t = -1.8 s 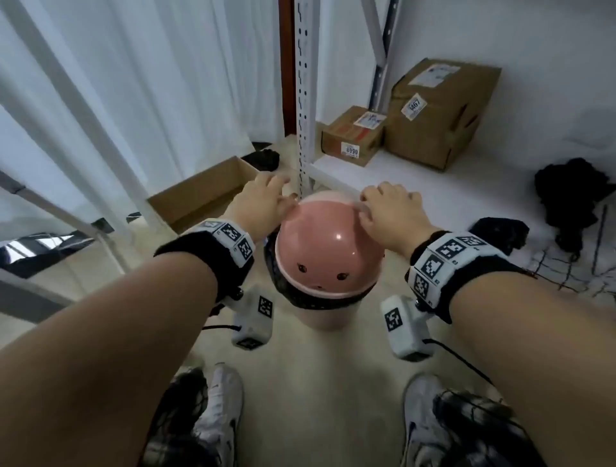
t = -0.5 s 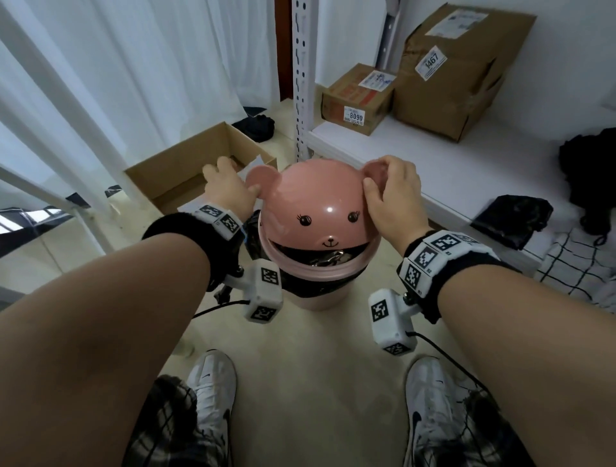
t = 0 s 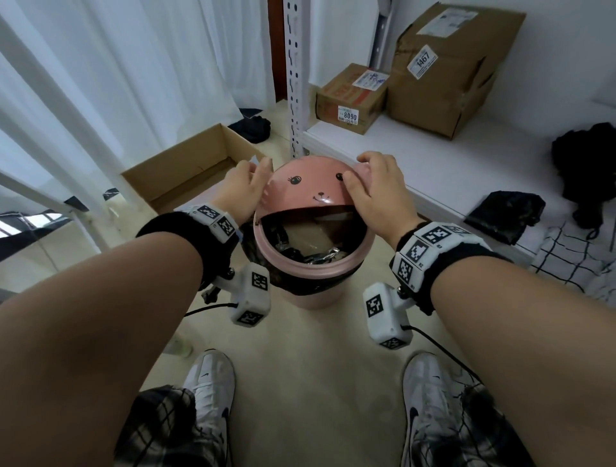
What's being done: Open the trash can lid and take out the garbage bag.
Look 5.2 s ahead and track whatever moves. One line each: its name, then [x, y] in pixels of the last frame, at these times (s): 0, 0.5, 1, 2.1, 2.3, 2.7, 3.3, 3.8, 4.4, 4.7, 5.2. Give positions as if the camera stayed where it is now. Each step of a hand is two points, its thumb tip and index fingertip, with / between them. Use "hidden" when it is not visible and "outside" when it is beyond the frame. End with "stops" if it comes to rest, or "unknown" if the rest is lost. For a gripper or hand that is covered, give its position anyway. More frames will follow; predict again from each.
pink bear-face trash can lid: [313, 197] [314, 184] [323, 186] [370, 166] [377, 165] [404, 180] [367, 170] [340, 168] [343, 159] [365, 169] [372, 166]
pink trash can body: [314, 292] [314, 292] [323, 302] [337, 268] [331, 260] [344, 262] [325, 267] [317, 270] [331, 263] [342, 270] [351, 269]
black drawstring garbage bag: [313, 248] [313, 248] [323, 242] [351, 218] [347, 211] [364, 221] [340, 224] [326, 223] [332, 211] [346, 217] [356, 219]
left hand: [269, 156]/[265, 176] [268, 198]/[261, 195] [283, 238]/[277, 236] [328, 215]/[324, 220] [335, 216]/[314, 196] [356, 254]/[326, 190] [330, 182]/[333, 173] [312, 202]/[294, 183] [331, 230]/[296, 201] [344, 239]/[304, 197] [360, 247]/[309, 198]
right hand: [347, 172]/[359, 157] [336, 194]/[340, 158] [367, 188]/[362, 174] [343, 226]/[350, 214] [337, 218]/[351, 207] [357, 213]/[371, 206] [340, 230]/[347, 216] [325, 223]/[327, 214] [333, 222]/[340, 206] [342, 211]/[353, 206] [349, 219]/[364, 202]

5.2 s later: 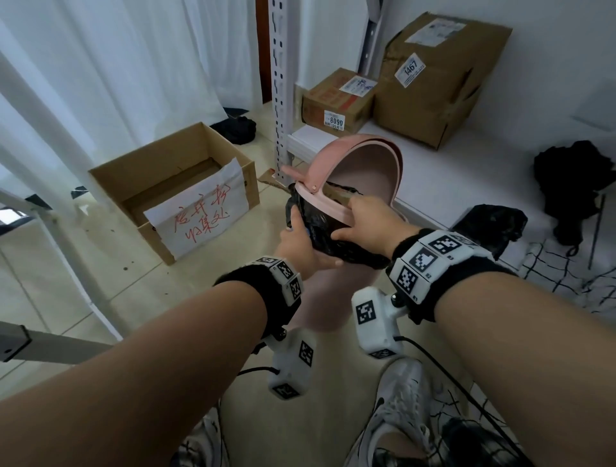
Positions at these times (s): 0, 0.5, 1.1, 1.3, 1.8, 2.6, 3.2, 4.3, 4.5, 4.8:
pink bear-face trash can lid: [354, 175] [354, 176] [359, 167] [362, 171] [356, 177] [362, 175] [243, 157] [204, 273] [207, 282] [203, 281]
pink trash can body: [329, 284] [329, 286] [322, 283] [319, 282] [303, 303] [333, 333] [294, 309] stops
black drawstring garbage bag: [335, 231] [338, 233] [335, 229] [334, 233] [320, 256] [342, 283] [314, 287] [328, 267] [328, 259] [322, 252]
left hand: [340, 259]/[289, 206] [338, 261]/[288, 204] [330, 251]/[290, 201] [318, 192]/[300, 212] [271, 228]/[268, 239] [299, 255]/[285, 265] [238, 203]/[240, 130] [231, 270]/[227, 269] [231, 286]/[223, 285] [227, 283]/[215, 283]
right hand: [329, 230]/[346, 212] [335, 220]/[346, 218] [342, 225]/[355, 200] [334, 230]/[346, 204] [314, 212]/[336, 203] [344, 193]/[356, 197] [278, 238]/[278, 225] [274, 270]/[291, 237] [269, 272]/[271, 231] [266, 262]/[262, 235]

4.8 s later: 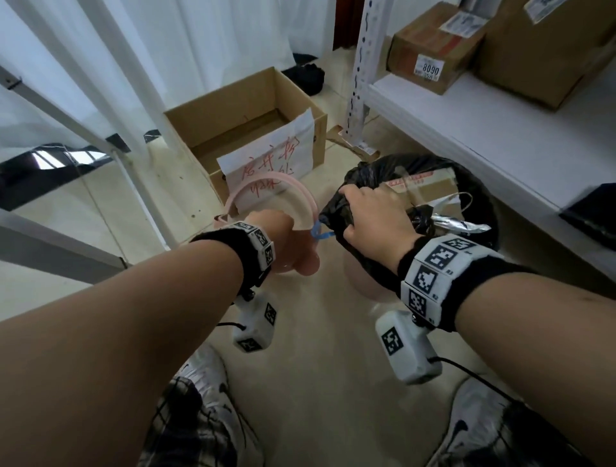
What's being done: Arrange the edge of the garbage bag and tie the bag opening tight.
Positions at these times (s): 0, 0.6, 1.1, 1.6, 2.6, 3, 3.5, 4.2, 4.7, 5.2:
pink bear-face trash can lid: [284, 236] [275, 265] [263, 275] stops
black drawstring garbage bag: [414, 220] [387, 214] [382, 218] [387, 218] [379, 210] [370, 216] [385, 214] [396, 219] [406, 209] [402, 189]
left hand: [301, 242]/[285, 240] [269, 233]/[275, 229] [333, 187]/[299, 194] [327, 173]/[319, 201] [334, 141]/[328, 144] [355, 164]/[362, 161] [368, 156]/[374, 122] [353, 153]/[350, 126] [393, 164]/[390, 123] [474, 231]/[439, 197]
right hand: [347, 224]/[344, 194] [328, 224]/[318, 194] [375, 228]/[386, 185] [383, 216]/[373, 178] [405, 166]/[389, 135] [373, 185]/[373, 177] [413, 152]/[412, 151] [461, 208]/[473, 216] [466, 190]/[506, 159] [510, 155]/[491, 149]

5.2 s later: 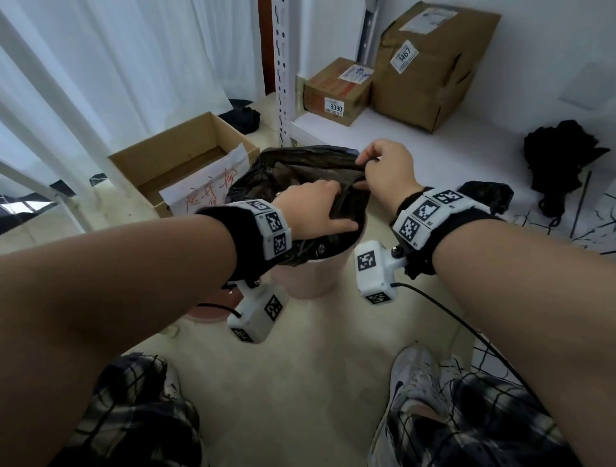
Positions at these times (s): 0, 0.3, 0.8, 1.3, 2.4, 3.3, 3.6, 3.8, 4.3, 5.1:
black drawstring garbage bag: [303, 197] [306, 204] [314, 204] [306, 204] [287, 208] [287, 213] [277, 213] [282, 214] [285, 219] [303, 216]
left hand: [356, 222]/[334, 201] [326, 214]/[315, 215] [292, 186]/[289, 182] [260, 170]/[260, 169] [217, 147]/[196, 126] [247, 181]/[261, 169] [261, 181]/[256, 168] [249, 172]/[243, 176] [266, 175]/[264, 162] [251, 198]/[235, 181]
right hand: [374, 166]/[358, 163] [329, 223]/[320, 203] [338, 184]/[348, 185] [307, 204]/[313, 205] [253, 162]/[278, 186] [278, 194]/[262, 165] [258, 162]/[258, 161] [296, 189]/[298, 181] [275, 173]/[279, 164] [362, 212]/[369, 208]

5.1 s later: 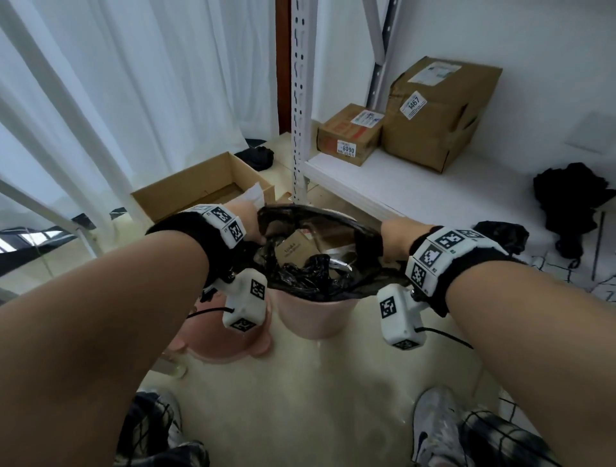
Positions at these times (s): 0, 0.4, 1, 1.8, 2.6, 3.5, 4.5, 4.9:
black drawstring garbage bag: [320, 255] [317, 252] [311, 257] [319, 265] [316, 260] [298, 260] [307, 253] [305, 261]
left hand: [270, 238]/[253, 220] [264, 195]/[264, 193] [257, 254]/[236, 252] [296, 177]/[284, 188] [302, 167]/[303, 159] [283, 196]/[273, 204] [258, 117]/[266, 138] [296, 213]/[287, 212]
right hand: [379, 253]/[385, 248] [397, 210]/[396, 216] [359, 264]/[390, 261] [362, 129]/[369, 160] [332, 202]/[338, 197] [283, 220]/[296, 222] [258, 213]/[273, 212] [295, 213]/[300, 214]

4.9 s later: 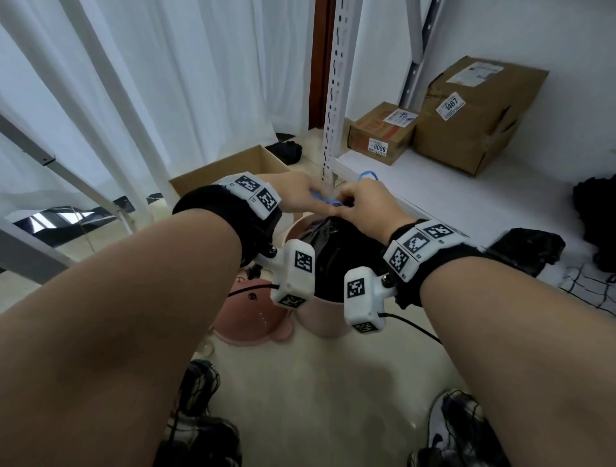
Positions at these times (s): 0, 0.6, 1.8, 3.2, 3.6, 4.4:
black drawstring garbage bag: [337, 255] [342, 255] [352, 247] [336, 256] [350, 244] [352, 244]
left hand: [333, 209]/[323, 207] [350, 188]/[339, 207] [375, 215]/[371, 218] [341, 190]/[322, 205] [361, 167]/[348, 189] [362, 172]/[360, 190]
right hand: [330, 208]/[334, 210] [347, 229]/[348, 224] [386, 150]/[375, 176] [339, 221]/[346, 227] [393, 151]/[379, 164] [382, 158]/[399, 151]

